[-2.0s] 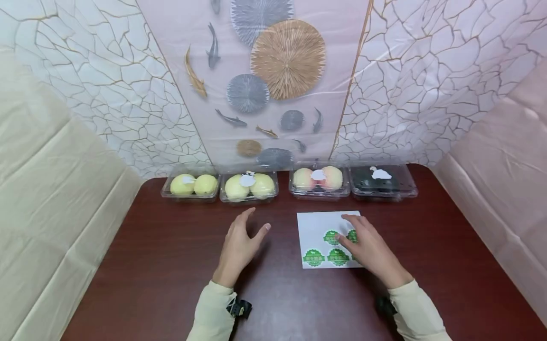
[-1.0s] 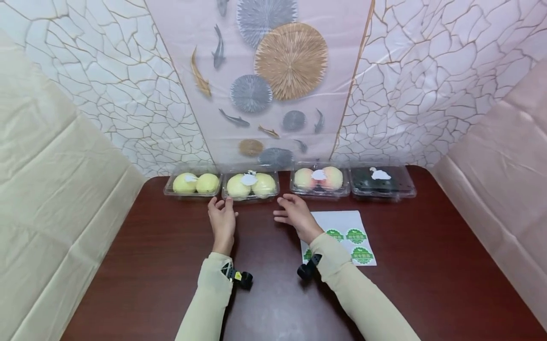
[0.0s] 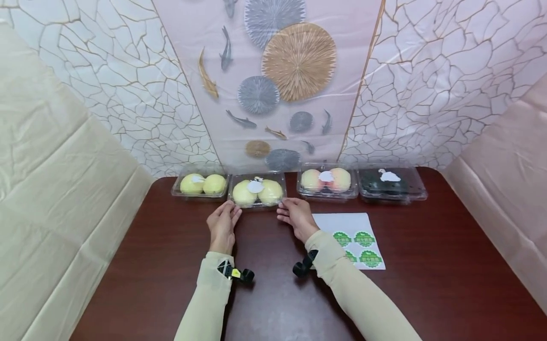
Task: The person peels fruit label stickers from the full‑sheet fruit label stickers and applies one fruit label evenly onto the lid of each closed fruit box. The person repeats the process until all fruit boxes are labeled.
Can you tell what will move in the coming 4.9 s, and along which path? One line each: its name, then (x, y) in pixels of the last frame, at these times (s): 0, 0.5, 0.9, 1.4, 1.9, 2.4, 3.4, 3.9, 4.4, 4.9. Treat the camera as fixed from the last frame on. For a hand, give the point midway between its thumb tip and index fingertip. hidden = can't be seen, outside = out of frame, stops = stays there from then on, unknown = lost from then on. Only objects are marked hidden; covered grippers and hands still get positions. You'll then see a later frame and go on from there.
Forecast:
clear box of large yellow fruit: (257, 191) (262, 204) (266, 210) (271, 219) (273, 227) (274, 233) (281, 240) (286, 240) (271, 243) (291, 238)
white sheet of green stickers: (347, 241) (347, 241) (347, 241) (347, 241) (347, 241) (347, 241) (365, 235) (363, 229) (328, 245) (321, 252)
round green fruit label sticker: (341, 239) (341, 239) (341, 239) (341, 239) (341, 239) (341, 239) (362, 227) (363, 220) (325, 237) (314, 246)
left hand: (238, 201) (241, 216) (245, 207) (252, 204) (253, 212) (254, 219) (259, 225) (263, 228) (265, 228) (318, 256)
right hand: (287, 199) (294, 217) (298, 227) (305, 239) (312, 246) (364, 245) (377, 236) (380, 230) (342, 244) (331, 253)

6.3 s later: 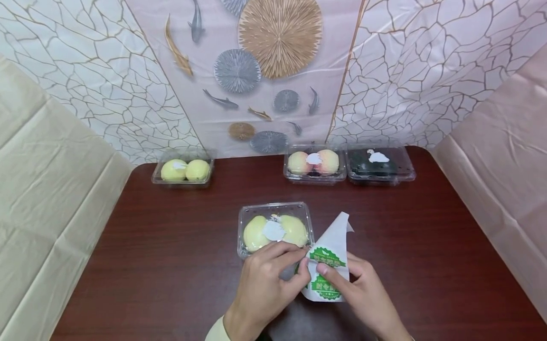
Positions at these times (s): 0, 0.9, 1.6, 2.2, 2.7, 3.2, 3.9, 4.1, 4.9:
white sheet of green stickers: (328, 260) (334, 265) (335, 260) (359, 247) (344, 239) stops
round green fruit label sticker: hidden (317, 249) (310, 252) (278, 239) (276, 236) (289, 248) (290, 252) (290, 257) (278, 235)
left hand: (311, 254) (319, 260) (312, 255) (273, 238) (274, 238) (293, 260) (280, 241) (281, 251) (269, 237)
right hand: (321, 265) (325, 268) (335, 270) (382, 241) (373, 234) (301, 256) (304, 259) (305, 263) (294, 235)

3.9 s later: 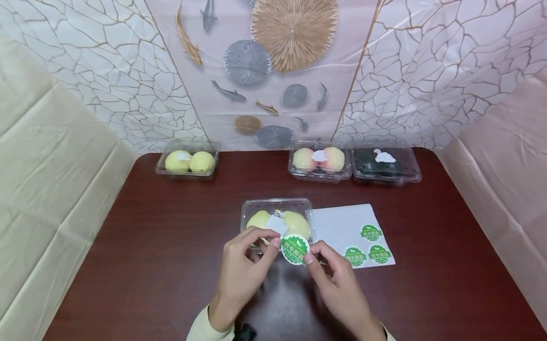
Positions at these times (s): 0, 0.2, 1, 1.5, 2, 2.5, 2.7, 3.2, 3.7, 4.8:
round green fruit label sticker: (295, 249) (295, 254) (283, 231) (278, 222) stops
left hand: (285, 238) (286, 248) (273, 233) (270, 225) (269, 227) (269, 229) (268, 229) (268, 223) (279, 238) (284, 235)
right hand: (308, 256) (309, 261) (299, 232) (296, 222) (295, 223) (294, 225) (293, 225) (301, 220) (285, 238) (292, 246)

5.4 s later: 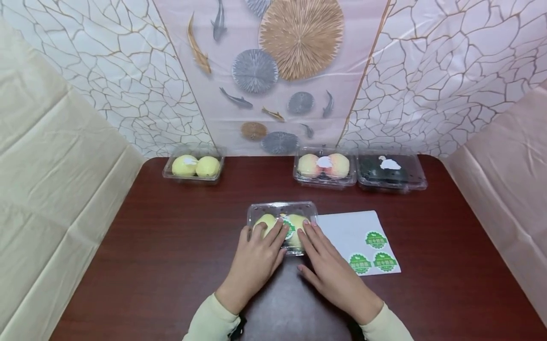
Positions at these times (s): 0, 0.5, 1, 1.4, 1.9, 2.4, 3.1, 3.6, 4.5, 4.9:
clear box of large yellow fruit: (283, 228) (283, 228) (281, 228) (272, 218) (265, 208) (262, 196) (260, 182) (261, 175) stops
round green fruit label sticker: (287, 228) (287, 228) (281, 227) (269, 216) (262, 206) (259, 194) (257, 179) (259, 171) stops
left hand: (292, 237) (287, 238) (277, 233) (266, 223) (260, 212) (256, 202) (255, 189) (257, 183) (283, 199) (281, 196)
right hand: (304, 247) (308, 239) (308, 231) (297, 222) (292, 210) (294, 204) (284, 205) (280, 205) (294, 190) (290, 190)

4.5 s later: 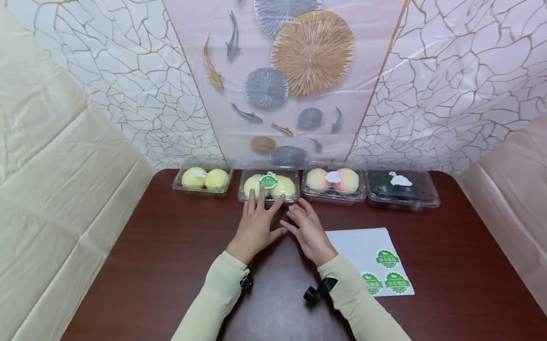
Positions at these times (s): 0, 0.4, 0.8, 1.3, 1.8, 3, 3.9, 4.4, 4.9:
clear box of peaches: (333, 181) (333, 181) (333, 181) (333, 181) (333, 181) (331, 182) (320, 206) (299, 226) (290, 236)
round green fruit label sticker: (268, 181) (268, 180) (268, 177) (261, 173) stops
left hand: (291, 212) (289, 209) (287, 204) (279, 198) (299, 196) (314, 182) (305, 206) (281, 230) (271, 239)
right hand: (302, 203) (298, 203) (297, 201) (321, 215) (355, 188) (345, 183) (338, 203) (317, 222) (307, 232)

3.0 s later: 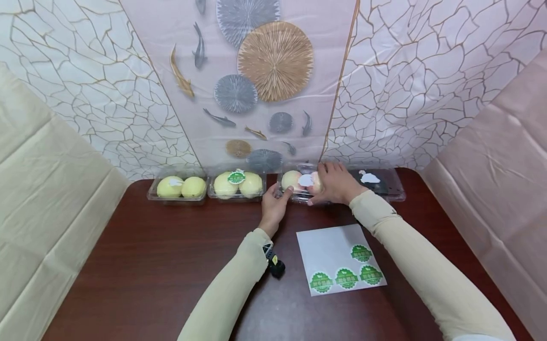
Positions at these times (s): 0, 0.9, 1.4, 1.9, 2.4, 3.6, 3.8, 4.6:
clear box of peaches: (305, 183) (294, 206) (275, 227) (267, 237) (268, 241) stops
left hand: (290, 184) (281, 208) (258, 232) (248, 241) (246, 246) stops
right hand: (319, 183) (312, 203) (292, 222) (283, 232) (288, 233) (359, 250) (365, 257) (364, 245)

